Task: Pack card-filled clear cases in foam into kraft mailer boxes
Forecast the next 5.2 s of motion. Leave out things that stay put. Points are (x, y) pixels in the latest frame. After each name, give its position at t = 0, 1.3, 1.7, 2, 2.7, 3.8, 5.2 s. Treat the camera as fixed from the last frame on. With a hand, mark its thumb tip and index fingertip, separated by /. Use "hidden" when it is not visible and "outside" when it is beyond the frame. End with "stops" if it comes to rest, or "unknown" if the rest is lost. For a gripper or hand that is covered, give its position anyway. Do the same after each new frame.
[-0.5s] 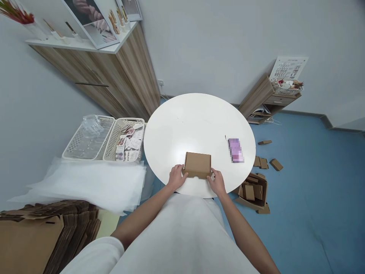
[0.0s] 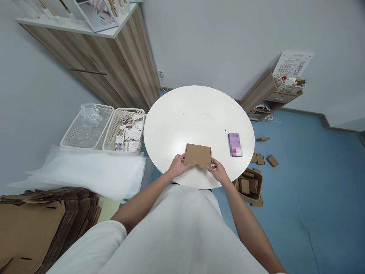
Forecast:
left hand: (191, 165)/(190, 156) (188, 147)/(189, 141) (187, 148)/(189, 142) (188, 147)/(188, 143) (189, 153)/(188, 149) (197, 162)/(193, 151) (251, 177)/(245, 170)
right hand: (208, 167)/(209, 158) (211, 144)/(212, 150) (212, 144)/(211, 150) (212, 147)/(209, 147) (212, 154)/(211, 150) (215, 166)/(217, 158) (264, 186)/(260, 182)

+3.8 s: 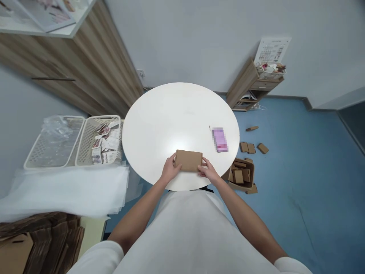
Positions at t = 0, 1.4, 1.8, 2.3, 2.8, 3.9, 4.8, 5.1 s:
left hand: (181, 165)/(177, 153) (238, 171)/(232, 164) (196, 173)/(191, 165) (140, 193)/(138, 187) (130, 187)/(127, 183) (86, 147)/(93, 146) (82, 147)/(94, 146) (83, 148)/(92, 149)
right hand: (199, 166)/(202, 157) (251, 178)/(248, 174) (211, 169)/(208, 165) (157, 181)/(157, 177) (147, 172)/(147, 170) (103, 147)/(101, 144) (103, 150)/(101, 144) (99, 149)/(97, 143)

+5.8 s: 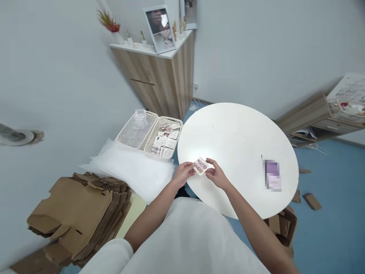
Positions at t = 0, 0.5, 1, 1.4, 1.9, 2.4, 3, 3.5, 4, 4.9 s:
press-on nail card: (200, 166) (222, 176) (223, 180) (223, 178) (226, 182) (222, 178) (199, 162) (187, 155) (188, 153) (187, 149)
left hand: (195, 165)/(194, 166) (216, 177)/(214, 175) (221, 178)/(219, 178) (219, 180)/(217, 179) (222, 180)/(220, 180) (218, 178)/(215, 173) (196, 168)/(196, 156) (185, 161)/(184, 150) stops
right hand: (207, 173)/(206, 160) (228, 180)/(227, 172) (231, 176)/(228, 169) (230, 182)/(228, 179) (234, 179)/(230, 173) (226, 188)/(227, 173) (204, 169)/(205, 158) (191, 160)/(192, 151) (188, 160)/(194, 153) (192, 162)/(196, 155)

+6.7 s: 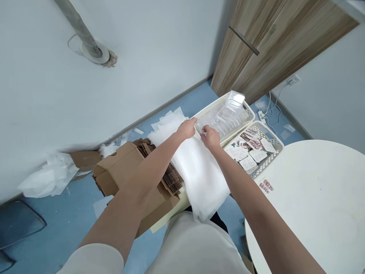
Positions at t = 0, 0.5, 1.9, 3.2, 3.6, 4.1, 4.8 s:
clear hinged plastic case: (199, 128) (211, 127) outside outside outside outside outside
left hand: (193, 129)/(198, 121) (205, 122)/(208, 114) outside outside outside outside outside
right hand: (203, 135)/(202, 131) (220, 130)/(219, 125) outside outside outside outside outside

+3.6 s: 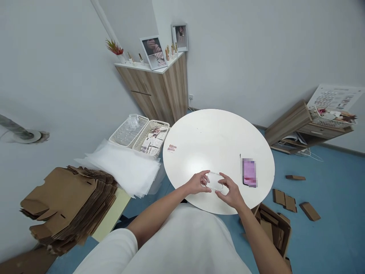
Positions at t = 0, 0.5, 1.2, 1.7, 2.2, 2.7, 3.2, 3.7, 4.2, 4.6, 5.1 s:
clear hinged plastic case: (214, 181) (217, 185) (218, 184) (213, 174) (209, 175) (208, 175) (209, 172) stops
left hand: (212, 194)/(211, 172) (214, 197)/(214, 176) (214, 195)/(215, 175) (208, 190)/(207, 173) (204, 187)/(204, 174) (201, 187)/(202, 177) (203, 187)/(204, 177) (187, 184)/(187, 177) (165, 155)/(168, 150) (168, 152)/(172, 145) (169, 150)/(171, 147)
right hand: (218, 193)/(219, 184) (221, 197)/(222, 187) (222, 196)/(223, 186) (219, 176)/(217, 174) (215, 178)/(215, 173) (211, 189)/(213, 182) (212, 188)/(214, 180) (204, 186)/(202, 181) (184, 164)/(184, 160) (176, 155)/(178, 148) (176, 155)/(177, 148)

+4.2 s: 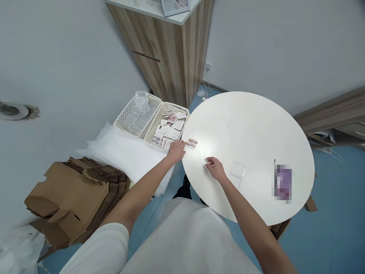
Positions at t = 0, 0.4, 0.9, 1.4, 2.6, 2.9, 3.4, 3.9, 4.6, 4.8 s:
press-on nail card: (191, 144) (192, 144) (193, 144) (195, 148) (235, 184) (234, 183) (234, 182) (239, 187) (247, 198) (248, 199)
clear hinged plastic case: (236, 175) (236, 175) (236, 175) (236, 175) (236, 175) (236, 175) (236, 176) (240, 182) (249, 193) (248, 197)
left hand: (185, 152)/(187, 146) (186, 147)/(191, 138) (187, 145)/(190, 140) (188, 150)/(194, 142) (228, 189)/(232, 177) (228, 188)/(232, 176) (229, 188)/(229, 181) (233, 187)/(232, 179) (243, 197)/(240, 188) (242, 192)/(241, 189)
right hand: (208, 166)/(207, 160) (196, 152)/(198, 142) (195, 151)/(197, 142) (198, 154)/(201, 143) (237, 193)/(241, 180) (237, 191)/(239, 179) (239, 190)/(241, 179) (248, 193)/(247, 185) (259, 195)/(256, 189) (260, 198)/(257, 194)

